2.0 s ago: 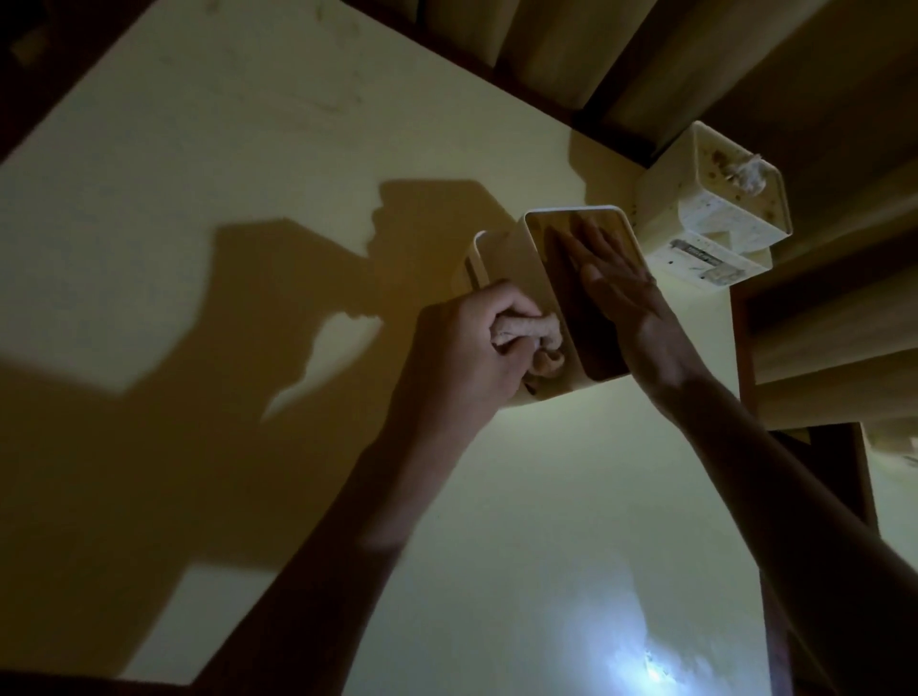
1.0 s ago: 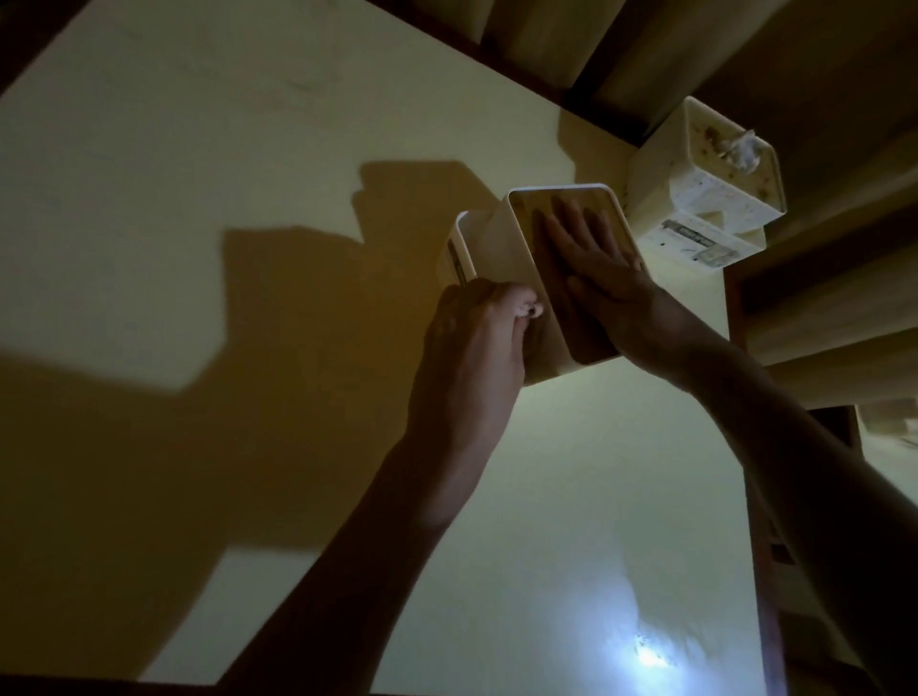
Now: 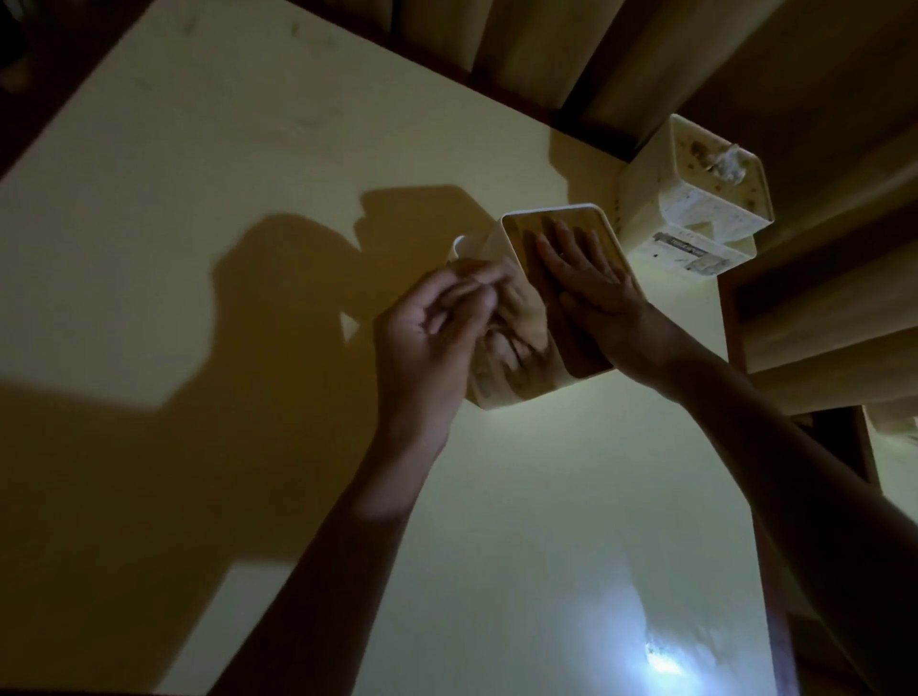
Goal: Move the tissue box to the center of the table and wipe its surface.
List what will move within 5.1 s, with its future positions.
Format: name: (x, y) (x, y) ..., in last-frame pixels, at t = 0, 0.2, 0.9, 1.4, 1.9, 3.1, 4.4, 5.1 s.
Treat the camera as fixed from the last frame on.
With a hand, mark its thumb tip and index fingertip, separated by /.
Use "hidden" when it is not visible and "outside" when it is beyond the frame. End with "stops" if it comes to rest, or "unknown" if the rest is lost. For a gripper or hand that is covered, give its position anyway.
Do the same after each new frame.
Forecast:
white tissue box with wooden lid: (539, 304) (539, 304) (549, 311) (564, 310) (609, 275) (603, 237) (604, 231) (598, 237)
crumpled beige cloth: (512, 327) (447, 281) (329, 285) (329, 285) (329, 285) (461, 263) (601, 329) (559, 305)
white tissue: hidden hidden (561, 276) (579, 284) hidden hidden hidden hidden
left hand: (491, 296)/(489, 266) (397, 262)/(388, 240) (427, 285)/(444, 214) (490, 351)/(458, 256) (595, 236)/(522, 164) (463, 289)/(444, 241) (593, 343)/(586, 325) (545, 326)/(558, 326)
right hand: (563, 291)/(545, 234) (550, 286)/(543, 230) (546, 350)/(569, 233) (542, 410)/(641, 343) (609, 356)/(665, 283) (645, 253)/(681, 197) (655, 247)/(686, 176) (649, 250)/(680, 177)

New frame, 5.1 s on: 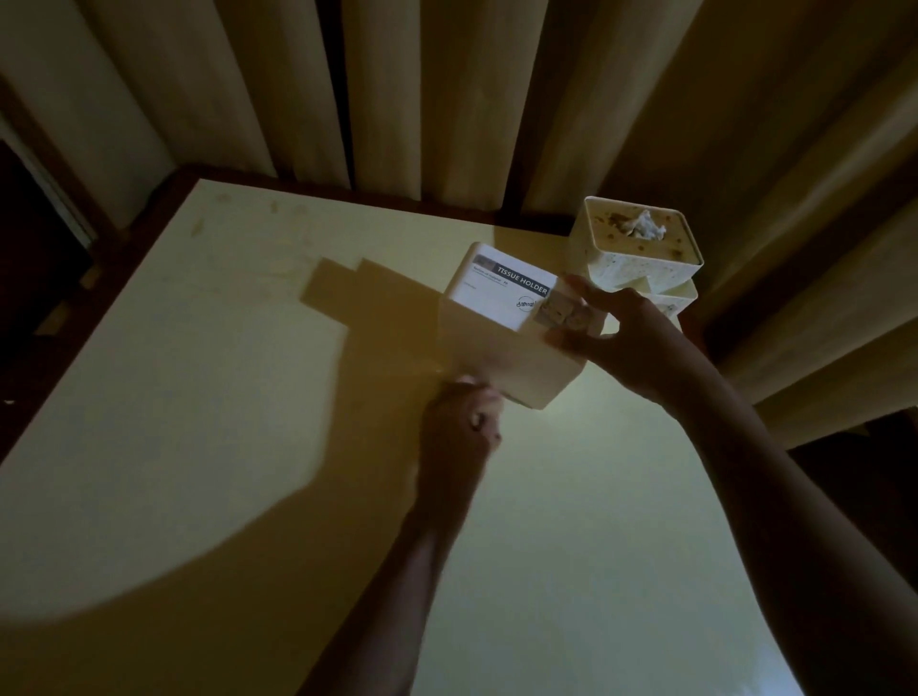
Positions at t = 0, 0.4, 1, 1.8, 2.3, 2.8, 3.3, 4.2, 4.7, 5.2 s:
white tissue box with wooden lid: (518, 323) (511, 335) (486, 416) stops
crumpled beige cloth: (473, 395) (356, 400) (356, 400) (356, 400) (356, 400) (356, 400) (356, 400) (185, 391) (57, 287) (117, 275)
left hand: (493, 406)/(503, 404) (424, 328)/(407, 301) (409, 492)/(389, 473) (479, 379)/(512, 372) (486, 405)/(511, 395) (488, 371)/(498, 370) (421, 346)/(443, 317) (215, 399)/(210, 378) (120, 309)/(105, 288) (155, 315)/(149, 280)
right hand: (550, 330)/(568, 265) (537, 386)/(560, 303) (515, 512)/(565, 435) (547, 418)/(557, 371) (552, 411)/(552, 363) (554, 411)/(556, 366) (535, 418)/(559, 365) (393, 437)/(437, 358) (271, 392)/(330, 355) (288, 396)/(332, 362)

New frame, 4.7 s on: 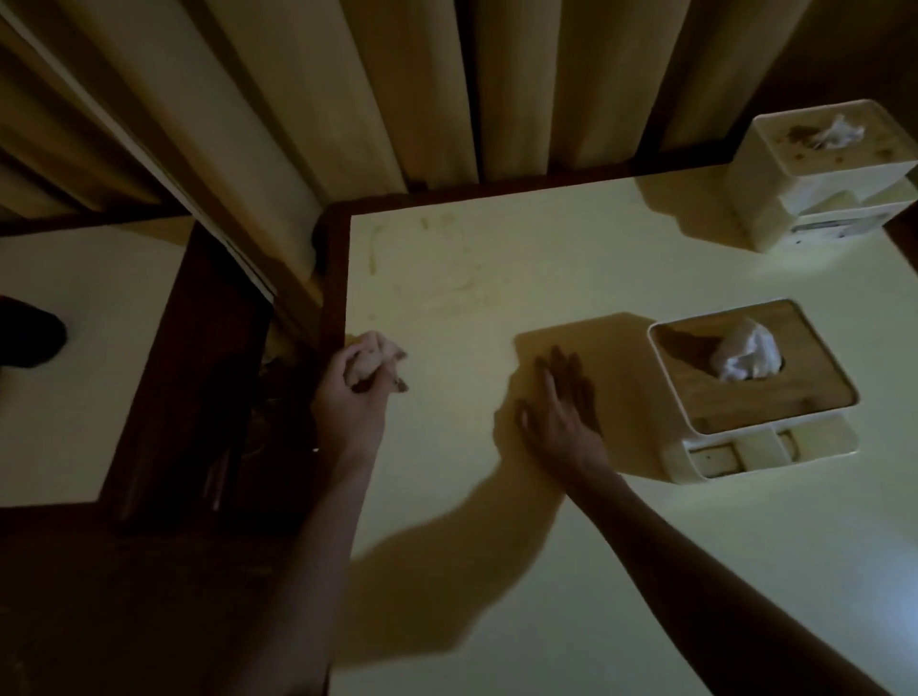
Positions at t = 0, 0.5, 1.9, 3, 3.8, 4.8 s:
white tissue box with wooden lid: (750, 389) (750, 389) (750, 389) (750, 389) (733, 392) (495, 284)
crumpled beige cloth: (370, 359) (361, 332) (478, 215) (415, 389) (414, 407) (414, 407)
white tissue: (747, 352) (747, 352) (747, 352) (747, 352) (735, 356) (489, 245)
left hand: (389, 360)/(369, 345) (384, 353)/(365, 324) (500, 235)/(485, 219) (444, 431)/(434, 386) (755, 441)/(668, 370) (465, 325)/(431, 272)
right hand: (518, 400)/(544, 354) (523, 398)/(543, 359) (529, 395)/(545, 354) (524, 400)/(535, 358) (802, 397)/(835, 321) (546, 302)/(569, 238)

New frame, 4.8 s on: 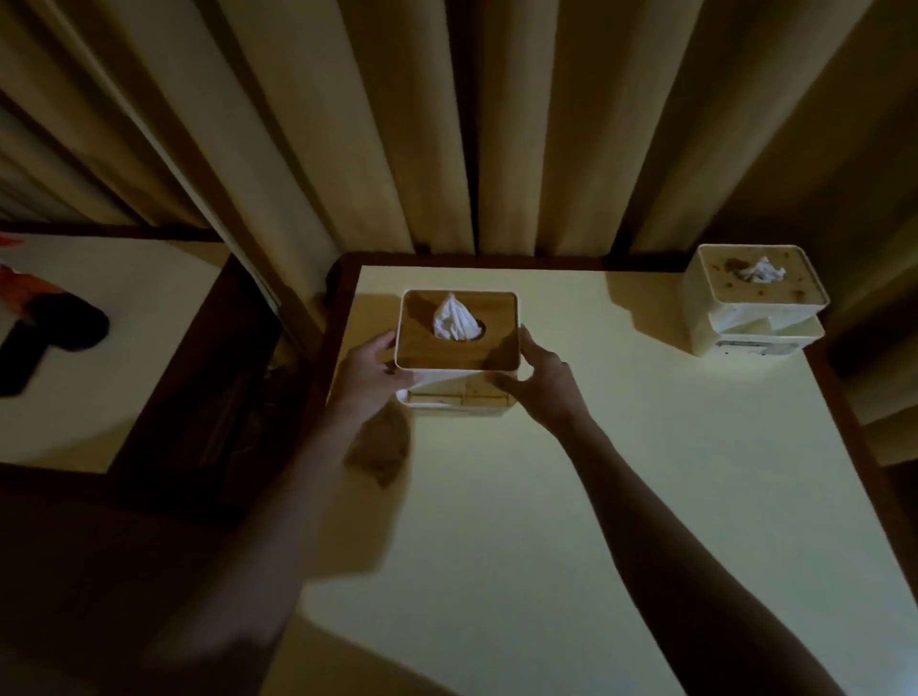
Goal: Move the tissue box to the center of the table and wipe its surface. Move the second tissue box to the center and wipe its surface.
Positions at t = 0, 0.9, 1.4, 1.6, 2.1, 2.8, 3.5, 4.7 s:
white tissue box with wooden lid: (458, 349) (406, 295) stops
stained white tissue box with wooden lid: (752, 300) (752, 300) (752, 300) (752, 300) (737, 299) (714, 309) (561, 463) (560, 486)
white tissue: (455, 319) (400, 268) stops
left hand: (421, 381)/(404, 334) (371, 311)/(360, 284) (455, 315)/(452, 283) (596, 332)/(585, 304) (734, 300)/(694, 273) (704, 325)/(662, 290) (533, 494)/(496, 435) (386, 455)/(382, 421)
right hand: (487, 373)/(518, 324) (421, 306)/(450, 271) (543, 345)/(564, 313) (678, 358)/(671, 349) (791, 307)/(827, 278) (769, 321)/(795, 280) (597, 500)/(638, 443) (535, 482)/(544, 453)

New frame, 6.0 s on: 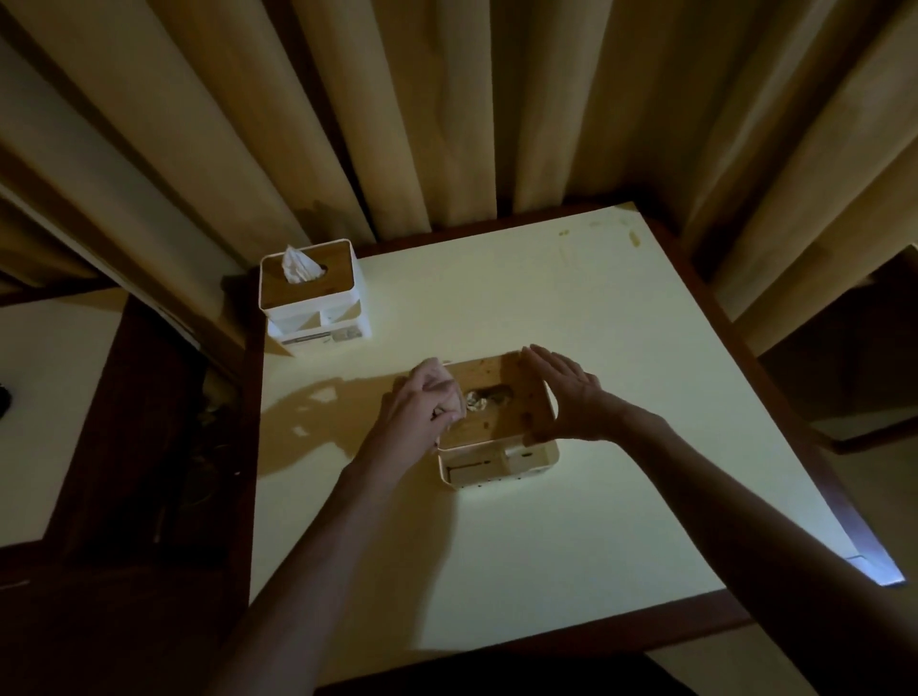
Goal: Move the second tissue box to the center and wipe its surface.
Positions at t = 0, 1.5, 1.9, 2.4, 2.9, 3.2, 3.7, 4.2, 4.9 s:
stained white tissue box with wooden lid: (496, 416) (494, 417) (493, 417) (514, 394) (512, 397) (509, 395) (514, 394) (532, 380) (546, 380)
crumpled beige cloth: (438, 385) (444, 402) (447, 420) (478, 345) (487, 371) (499, 413) (492, 390) (475, 386) (519, 402)
left hand: (452, 410)/(454, 380) (450, 416)/(461, 399) (456, 425)/(450, 403) (481, 357)/(485, 330) (488, 383)/(498, 365) (501, 434)/(522, 419) (496, 410)/(503, 386) (477, 404)/(477, 372) (517, 423)/(534, 415)
right hand: (521, 442)/(527, 344) (527, 445)/(519, 342) (518, 448)/(532, 349) (546, 452)/(584, 364) (569, 433)/(535, 336) (568, 434)/(534, 340) (570, 433)/(536, 338) (578, 435)/(574, 373) (589, 406)/(576, 336)

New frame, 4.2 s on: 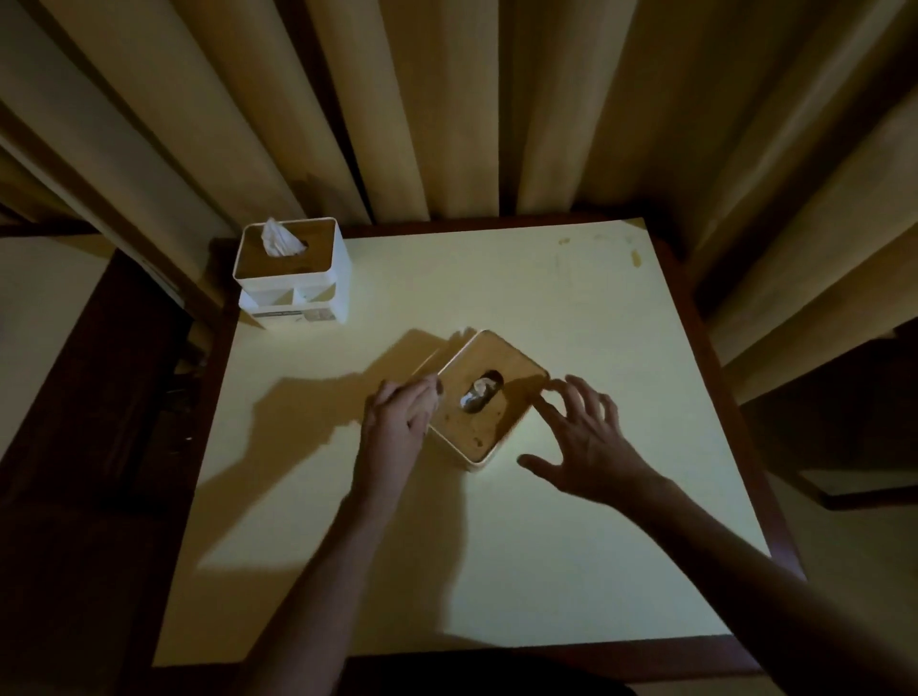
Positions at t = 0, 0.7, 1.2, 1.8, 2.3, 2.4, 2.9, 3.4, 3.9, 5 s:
stained white tissue box with wooden lid: (480, 397) (499, 398) (498, 398) (496, 402) (481, 401) (479, 401) (477, 403) (484, 400) (474, 391) (502, 410)
crumpled beige cloth: (427, 392) (467, 417) (464, 390) (445, 368) (477, 437) (468, 422) (465, 451) (446, 365) (430, 338) (427, 461)
left hand: (424, 412)/(429, 379) (458, 438)/(477, 433) (456, 412)/(473, 390) (442, 374)/(451, 353) (470, 456)/(489, 431) (463, 435)/(478, 409) (458, 459)/(465, 437) (434, 377)/(442, 348) (423, 341)/(425, 309) (442, 457)/(422, 449)
right hand: (517, 461)/(530, 395) (541, 431)/(541, 356) (549, 427)/(538, 358) (534, 458)/(536, 412) (539, 458)/(523, 427) (526, 448)/(520, 419) (523, 405)/(534, 410) (517, 416)/(502, 368) (520, 374)/(496, 348) (482, 385)/(473, 355)

